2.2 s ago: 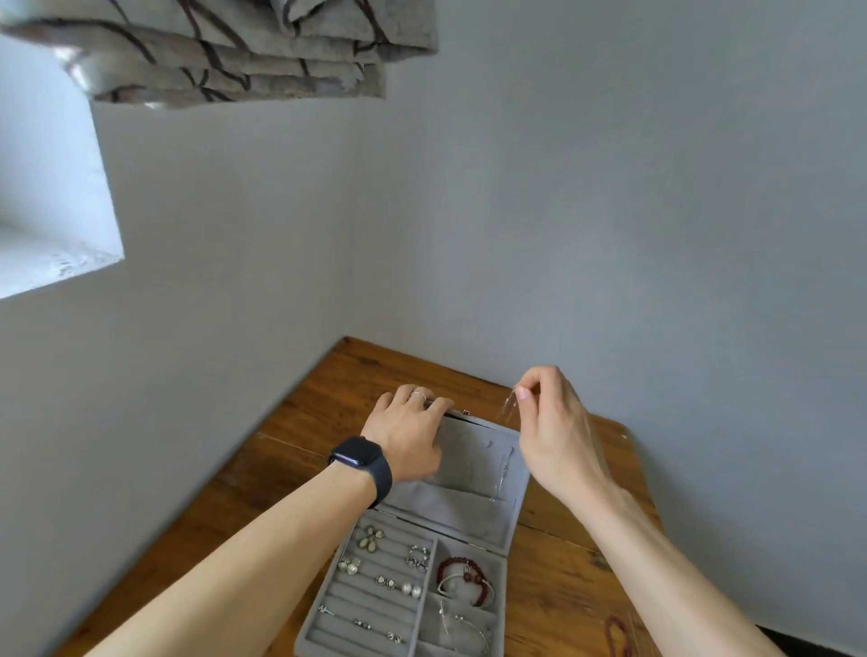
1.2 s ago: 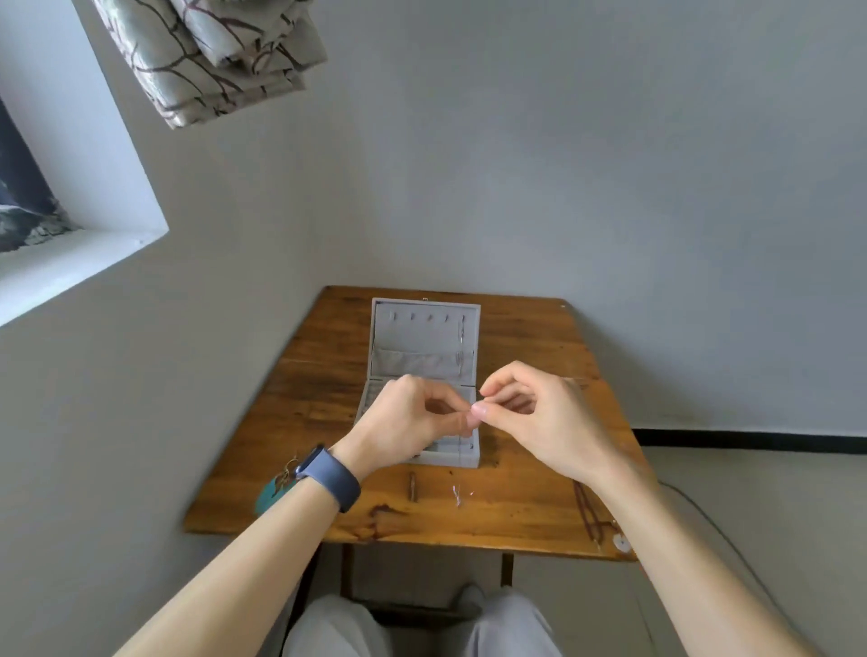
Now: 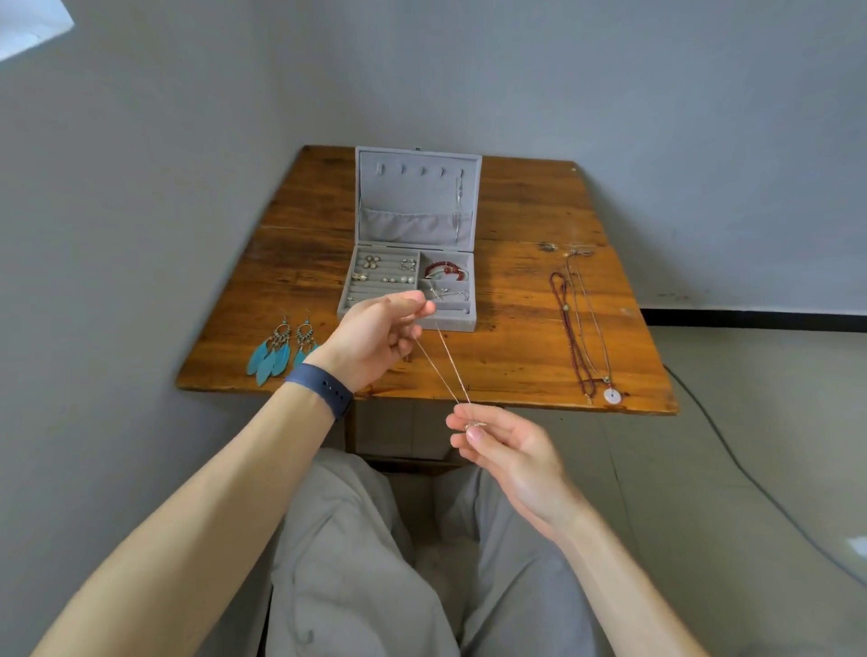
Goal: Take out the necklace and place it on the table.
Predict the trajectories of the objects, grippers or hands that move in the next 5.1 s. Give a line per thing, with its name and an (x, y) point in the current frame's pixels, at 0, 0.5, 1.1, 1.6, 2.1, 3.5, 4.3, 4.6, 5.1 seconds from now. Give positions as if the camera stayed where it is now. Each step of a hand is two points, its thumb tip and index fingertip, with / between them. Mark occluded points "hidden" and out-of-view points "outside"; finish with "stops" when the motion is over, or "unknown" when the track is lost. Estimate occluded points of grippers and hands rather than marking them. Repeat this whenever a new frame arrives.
thin silver necklace with small charm: (447, 373) (453, 349) (431, 328) (438, 352) (471, 353) (595, 336) (620, 323) (657, 337) (687, 347)
left hand: (421, 301)/(429, 297) (454, 328)/(485, 292) (404, 267)/(428, 250) (411, 307)/(425, 293) (443, 302)/(452, 287) (577, 274)/(585, 263) (586, 261)/(599, 239) (621, 293)/(644, 266) (662, 300)/(690, 267)
right hand: (468, 433)/(456, 408) (463, 411)/(453, 379) (458, 341)/(447, 352) (500, 351)/(487, 357) (494, 383)/(521, 381) (626, 392)/(631, 362) (656, 385)/(653, 368) (672, 392)/(674, 372) (680, 398)/(685, 374)

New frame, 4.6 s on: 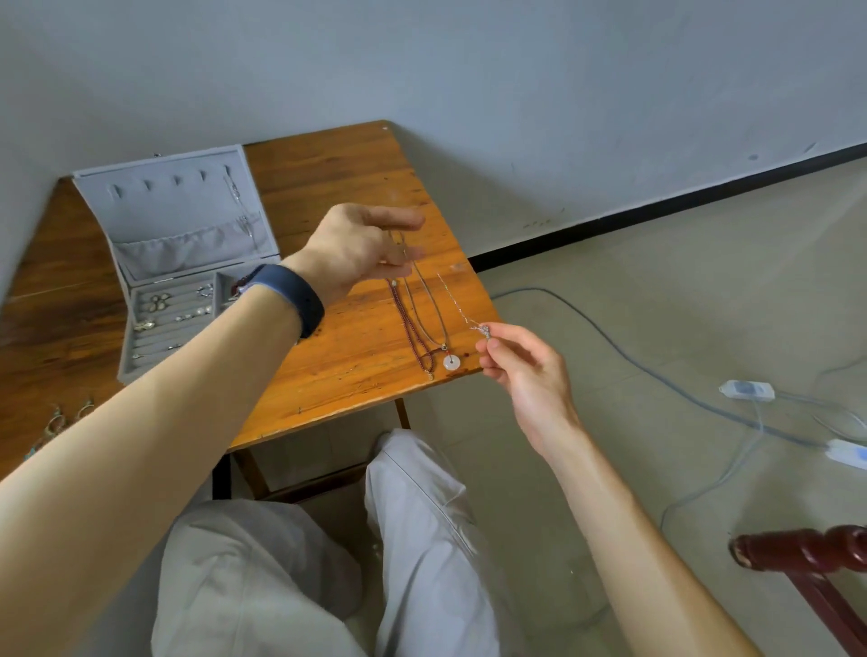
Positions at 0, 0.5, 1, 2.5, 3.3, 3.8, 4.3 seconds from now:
thin silver necklace with small charm: (454, 297) (489, 296) (479, 294) (460, 302) (459, 306) (457, 311) (452, 303)
left hand: (407, 262)/(423, 225) (449, 256)/(469, 212) (463, 232)/(459, 211) (440, 243)/(449, 244) (439, 280)/(455, 267) (434, 287)/(450, 270) (406, 272)/(419, 248)
right hand: (490, 344)/(483, 325) (505, 345)/(500, 320) (499, 346)/(491, 323) (478, 343)/(478, 331) (488, 374)/(471, 342) (484, 392)/(469, 356) (489, 344)/(481, 321)

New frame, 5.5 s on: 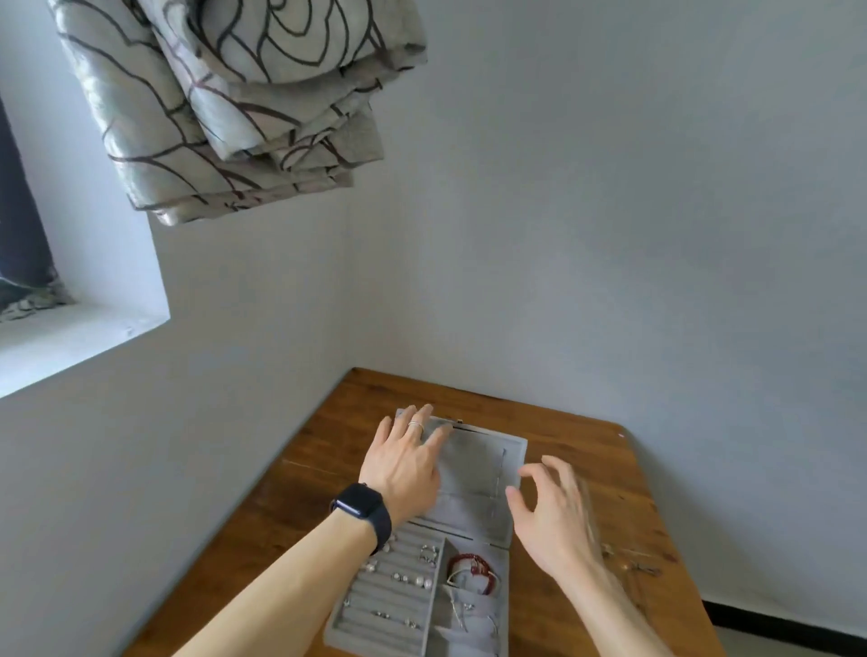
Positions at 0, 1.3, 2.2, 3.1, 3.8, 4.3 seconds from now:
silver necklace with pale round pendant: (499, 485) (521, 418) (543, 583) outside outside outside
left hand: (432, 456)/(449, 414) (442, 440)/(464, 384) (554, 480)/(566, 476) (481, 513)/(483, 512) (415, 617)/(423, 610) (441, 625)/(447, 620)
right hand: (511, 485)/(519, 468) (547, 368)/(550, 373) (553, 439)/(560, 442) outside outside outside

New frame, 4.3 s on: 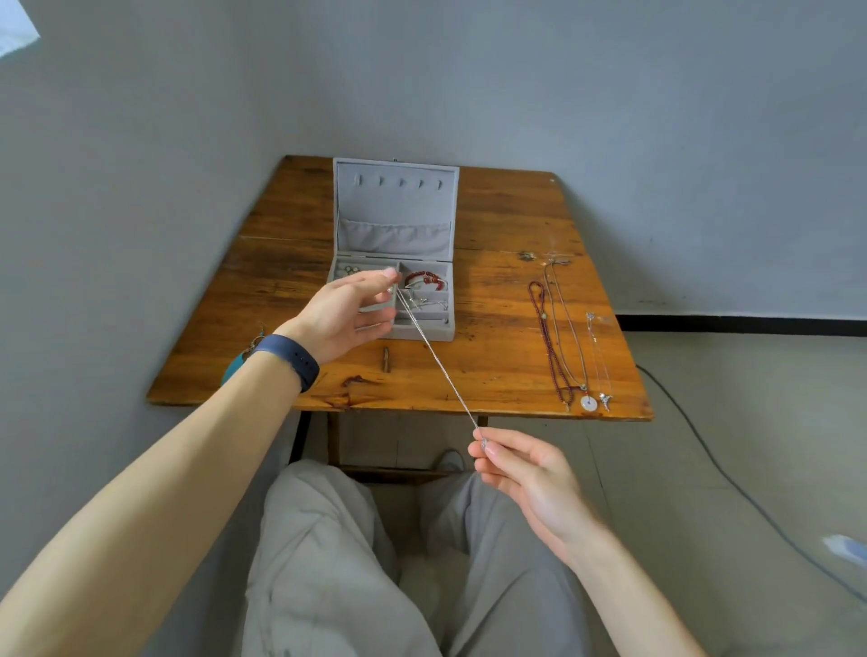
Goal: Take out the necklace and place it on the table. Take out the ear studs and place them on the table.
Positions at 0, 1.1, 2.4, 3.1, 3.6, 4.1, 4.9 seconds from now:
silver necklace with pale round pendant: (440, 366) (603, 381) (610, 349) (618, 352) stops
pearl drop earring: (352, 268) (352, 268) (352, 268) (352, 268) (352, 268) (350, 262) (401, 297)
left hand: (395, 274)/(402, 280) (618, 279)/(610, 289) (568, 290)/(573, 282) (405, 362)/(408, 332) (336, 278)/(340, 259) (342, 260)/(340, 258) (343, 261)/(344, 260)
right hand: (485, 446)/(474, 431) (653, 449)/(658, 443) (642, 398)/(638, 386) (457, 376)/(451, 357) (391, 282)/(387, 273) (355, 260)/(358, 262) (413, 294)/(412, 292)

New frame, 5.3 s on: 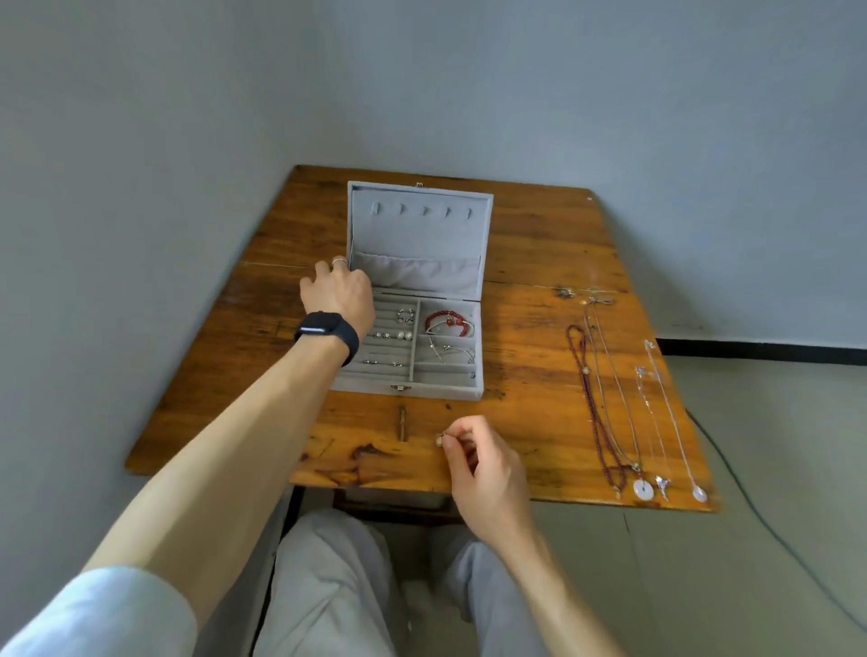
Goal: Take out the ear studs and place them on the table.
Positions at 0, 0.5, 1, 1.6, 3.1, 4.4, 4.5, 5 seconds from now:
pearl drop earring: (440, 440) (438, 440) (433, 441) (387, 448) (392, 415) stops
pearl drop earring: hidden (363, 303) (370, 431) (371, 462) (375, 415) stops
left hand: (349, 298)/(348, 291) (362, 299)/(361, 298) (365, 417)/(362, 409) (370, 449)/(375, 441) (373, 394)/(380, 391) (356, 451)/(351, 415) stops
right hand: (448, 439)/(450, 441) (445, 436)/(447, 436) (440, 439)/(435, 436) (400, 450)/(385, 444) (412, 414)/(405, 397) (408, 314)/(420, 308) (407, 316)/(426, 310) (428, 293)/(424, 290)

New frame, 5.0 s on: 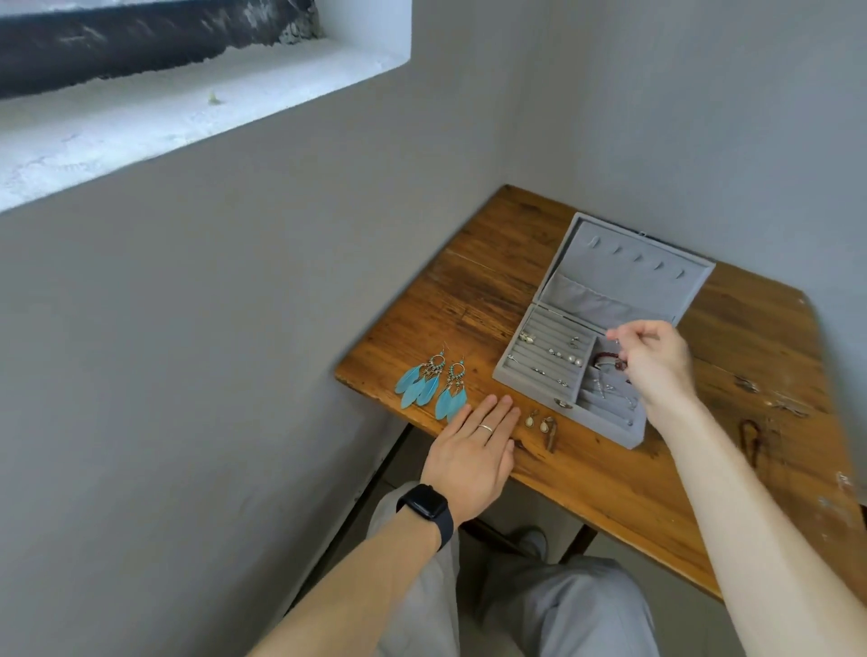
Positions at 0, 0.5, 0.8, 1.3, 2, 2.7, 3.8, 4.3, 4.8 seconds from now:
small silver earring: (611, 339) (618, 453) (621, 451) (617, 452) (590, 456) (593, 449) stops
small silver earring: (579, 348) (579, 348) (584, 344) (591, 339) (577, 444) stops
left hand: (509, 441)/(512, 411) (562, 367)/(561, 354) (577, 330)/(565, 330) (591, 331)/(587, 337) (581, 427)/(569, 429) (580, 422)/(566, 425) (530, 452)/(515, 405) (526, 448)/(512, 404) (526, 453)/(512, 413)
right hand: (623, 332)/(620, 328) (624, 460)/(622, 446) (627, 462)/(626, 448) (627, 461)/(622, 449) (597, 447)/(596, 439) (611, 462)/(618, 442) (598, 500)/(610, 475) (546, 347)/(551, 332) (535, 339)/(540, 338)

